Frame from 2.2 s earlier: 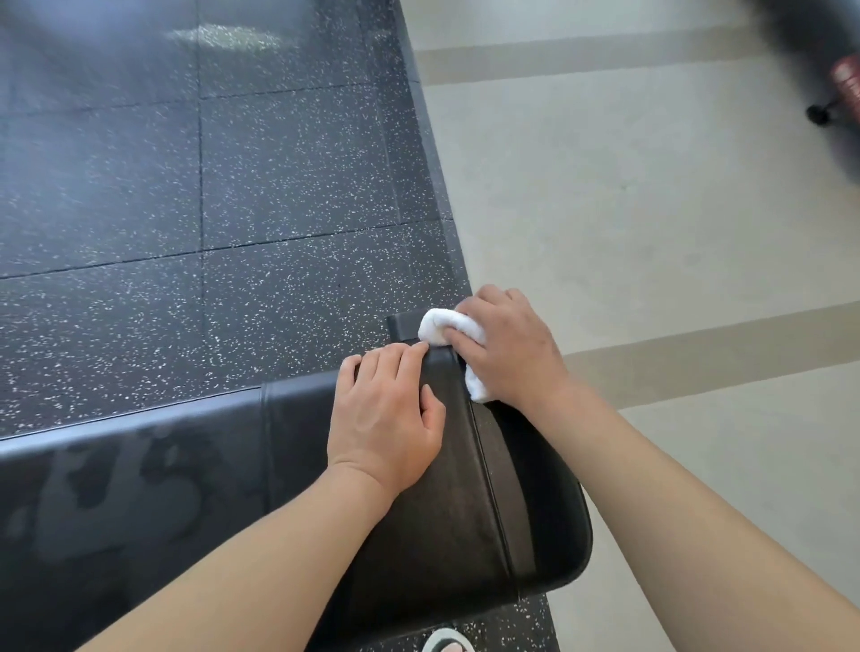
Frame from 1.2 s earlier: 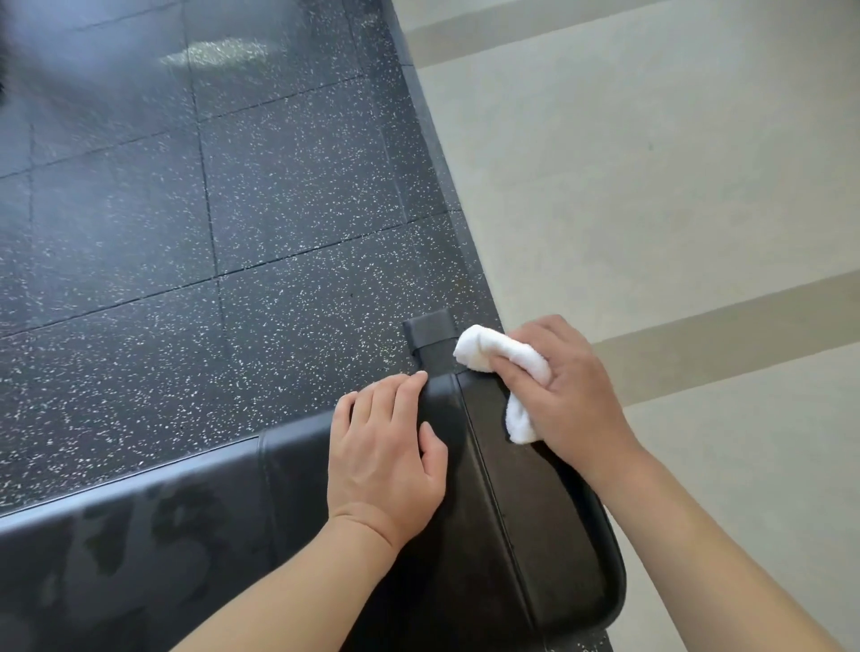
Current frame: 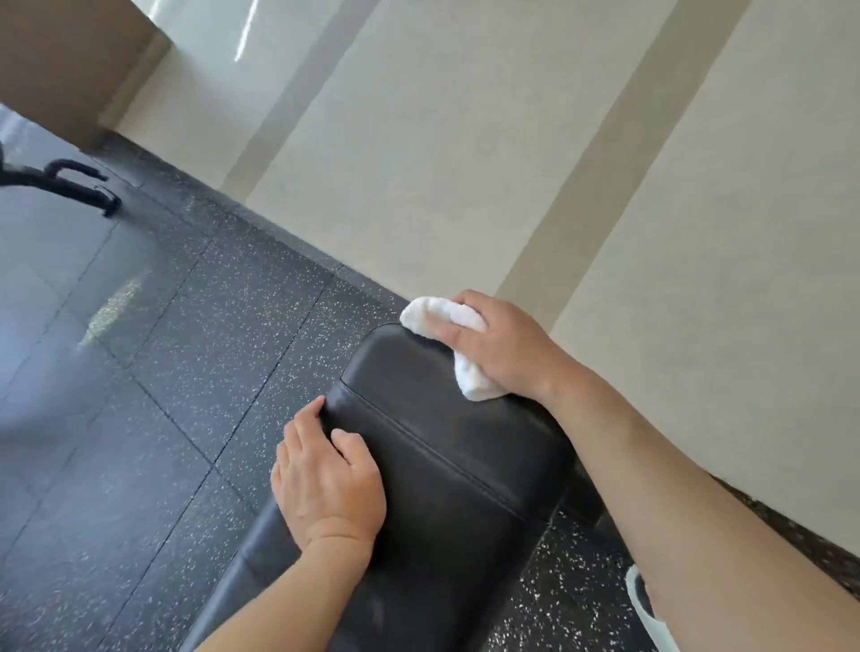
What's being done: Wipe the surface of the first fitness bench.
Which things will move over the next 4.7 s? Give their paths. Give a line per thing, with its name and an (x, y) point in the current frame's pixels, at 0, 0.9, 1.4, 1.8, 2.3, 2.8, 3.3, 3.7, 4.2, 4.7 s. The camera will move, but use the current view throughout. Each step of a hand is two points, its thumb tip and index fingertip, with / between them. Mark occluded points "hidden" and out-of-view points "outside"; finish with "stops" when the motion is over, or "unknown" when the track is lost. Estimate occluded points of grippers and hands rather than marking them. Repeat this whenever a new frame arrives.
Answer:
white cleaning cloth: (454, 333) (567, 468) (556, 439) (461, 439) (471, 452) (329, 354) (355, 397) (313, 611) (304, 591) outside
left hand: (339, 434)/(325, 407) (335, 431)/(324, 404) (337, 437)/(322, 405) (335, 437)/(322, 407) (339, 436)/(325, 409) (338, 434)/(321, 406) (332, 437)/(319, 410) (266, 642)/(245, 592) outside outside
right hand: (422, 318)/(452, 335) (567, 463)/(572, 444) (568, 435)/(565, 416) (465, 456)/(446, 440) (499, 452)/(468, 448) (344, 343)/(335, 341) (361, 390)/(355, 377) (330, 599)/(315, 602) (318, 592)/(301, 569) outside

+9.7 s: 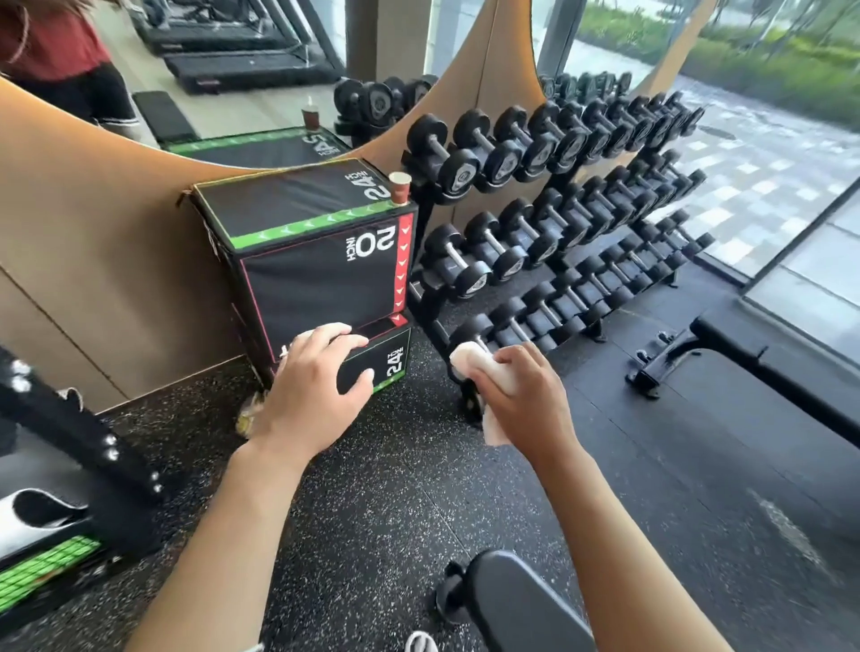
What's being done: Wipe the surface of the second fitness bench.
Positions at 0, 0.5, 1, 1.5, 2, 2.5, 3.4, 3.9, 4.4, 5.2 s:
white cleaning cloth: (490, 376) (498, 321) (548, 276) (594, 249) (659, 252) (766, 278) outside outside outside outside
left hand: (365, 371)/(362, 344) (406, 307)/(405, 286) (485, 254)/(486, 239) (541, 217)/(545, 208) (604, 218)/(613, 212) (698, 238)/(707, 231) (800, 255)/(808, 248) (823, 230)/(829, 225) outside (849, 214)/(849, 208)
right hand: (476, 371)/(493, 365) (490, 313)/(500, 315) (543, 268)/(550, 272) (590, 239)/(596, 248) (659, 241)/(664, 251) (766, 268)/(771, 279) outside outside outside outside

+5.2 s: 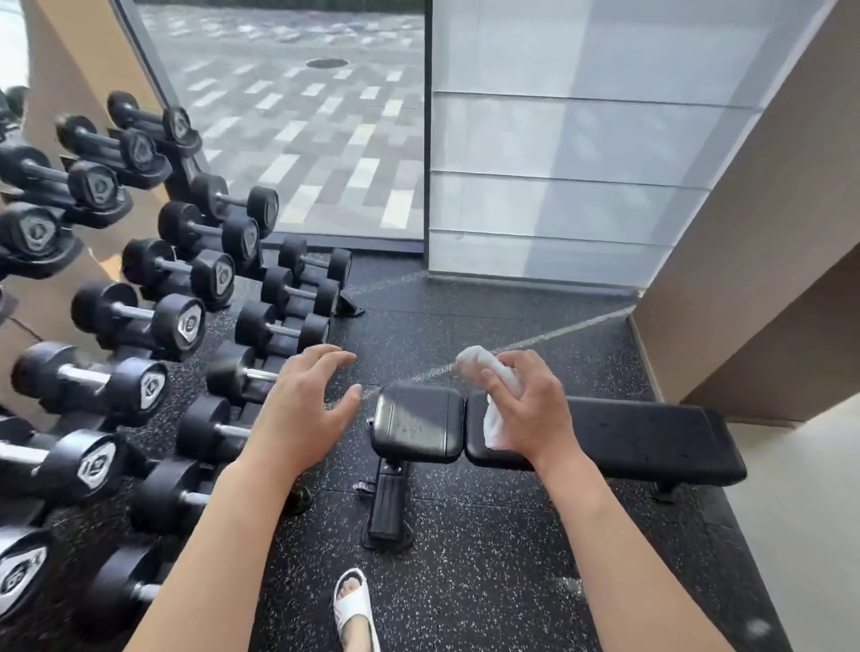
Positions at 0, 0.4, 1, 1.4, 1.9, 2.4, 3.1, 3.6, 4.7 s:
white cleaning cloth: (494, 382) (428, 313) (423, 295) (406, 341) (390, 379) (379, 426) (380, 430) (376, 396) (386, 400)
left hand: (354, 389)/(350, 358) (326, 306)/(326, 284) (349, 311)/(348, 295) (365, 359)/(366, 345) (369, 403)/(370, 392) (377, 445)/(373, 428) (381, 449)/(373, 429) (383, 448)/(371, 427) (381, 434)/(373, 420)
right hand: (484, 369)/(494, 371) (422, 302)/(428, 306) (418, 287)/(420, 288) (402, 334)/(404, 334) (387, 375)/(390, 372) (379, 428)/(379, 425) (385, 430)/(381, 426) (381, 396)/(380, 392) (389, 402)/(389, 393)

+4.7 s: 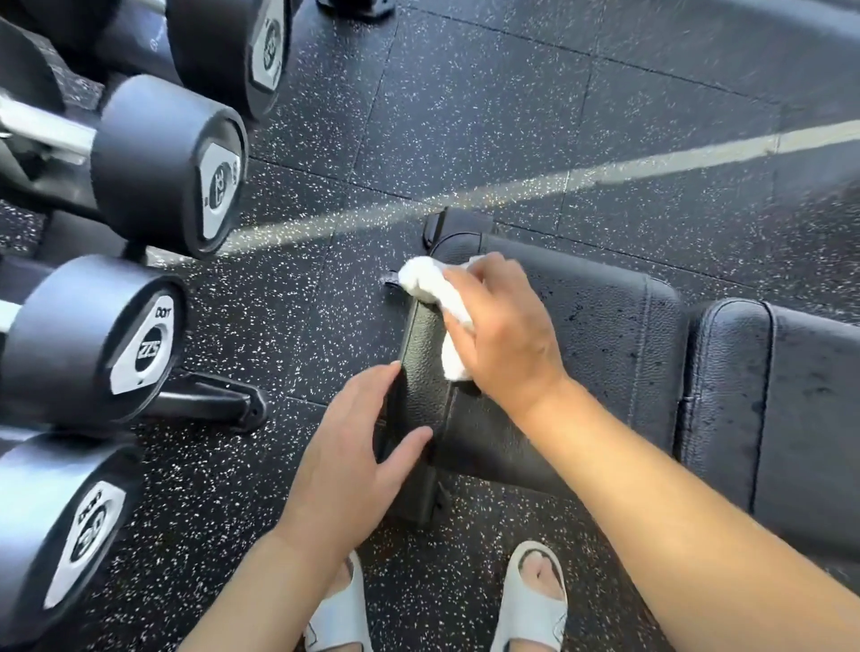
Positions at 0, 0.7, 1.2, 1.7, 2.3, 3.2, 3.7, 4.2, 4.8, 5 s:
white cleaning cloth: (445, 301) (551, 348) (572, 309) (529, 305) (632, 271) (508, 399) (630, 292) (584, 382) (472, 234) (580, 258)
left hand: (423, 429)/(399, 363) (464, 336)/(453, 282) (467, 340)/(457, 285) (460, 342)/(451, 289) (467, 338)/(456, 286) (460, 341)/(453, 286) (464, 338)/(457, 285) (463, 341)/(453, 291) (464, 338)/(446, 292) (533, 338)/(532, 291)
right hand: (456, 308)/(460, 278) (568, 358)/(567, 330) (595, 318)/(575, 292) (544, 323)/(539, 296) (650, 275)/(657, 261) (515, 407)/(513, 380) (649, 300)/(655, 288) (599, 392)/(582, 364) (482, 232)/(486, 228) (572, 253)/(564, 250)

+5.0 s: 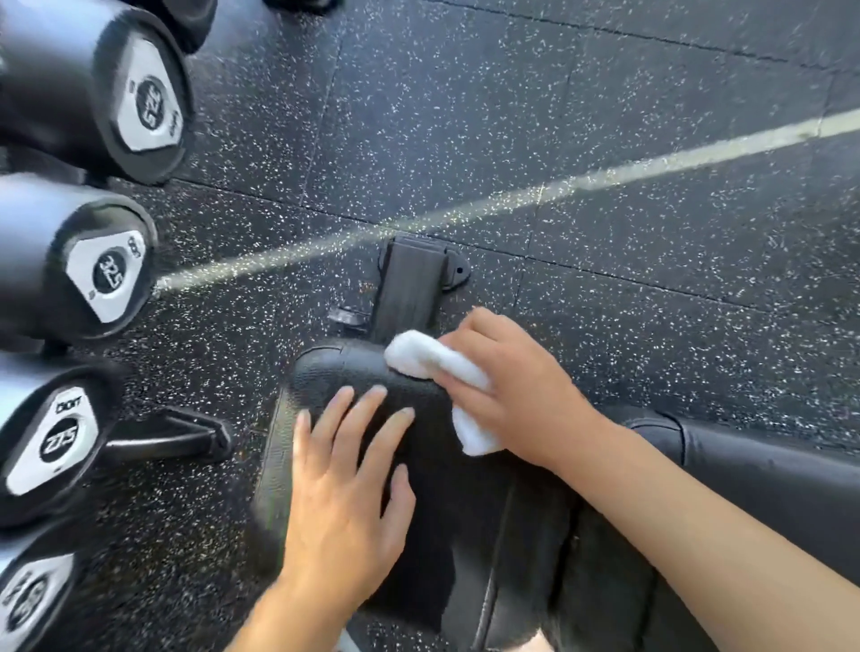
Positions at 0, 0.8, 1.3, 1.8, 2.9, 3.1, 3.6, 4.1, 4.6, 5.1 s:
white cleaning cloth: (450, 374) (427, 360) (350, 338) (242, 462) (239, 449) (233, 502) (420, 432) (481, 505) (451, 603) (465, 620)
left hand: (393, 465)/(398, 409) (404, 465)/(408, 406) (402, 461)/(409, 408) (329, 577)/(335, 527) outside/(345, 607) (290, 639)/(319, 588) (329, 440)/(361, 413) (395, 478)/(443, 442) (400, 485)/(447, 447) (400, 487)/(442, 440)
right hand: (439, 370)/(436, 361) (417, 347)/(415, 349) (344, 331)/(362, 335) (254, 482)/(261, 488) (221, 448)/(252, 437) (227, 510)/(251, 495) (422, 433)/(426, 417) (496, 518)/(500, 489) (484, 616)/(477, 590) (463, 639)/(489, 618)

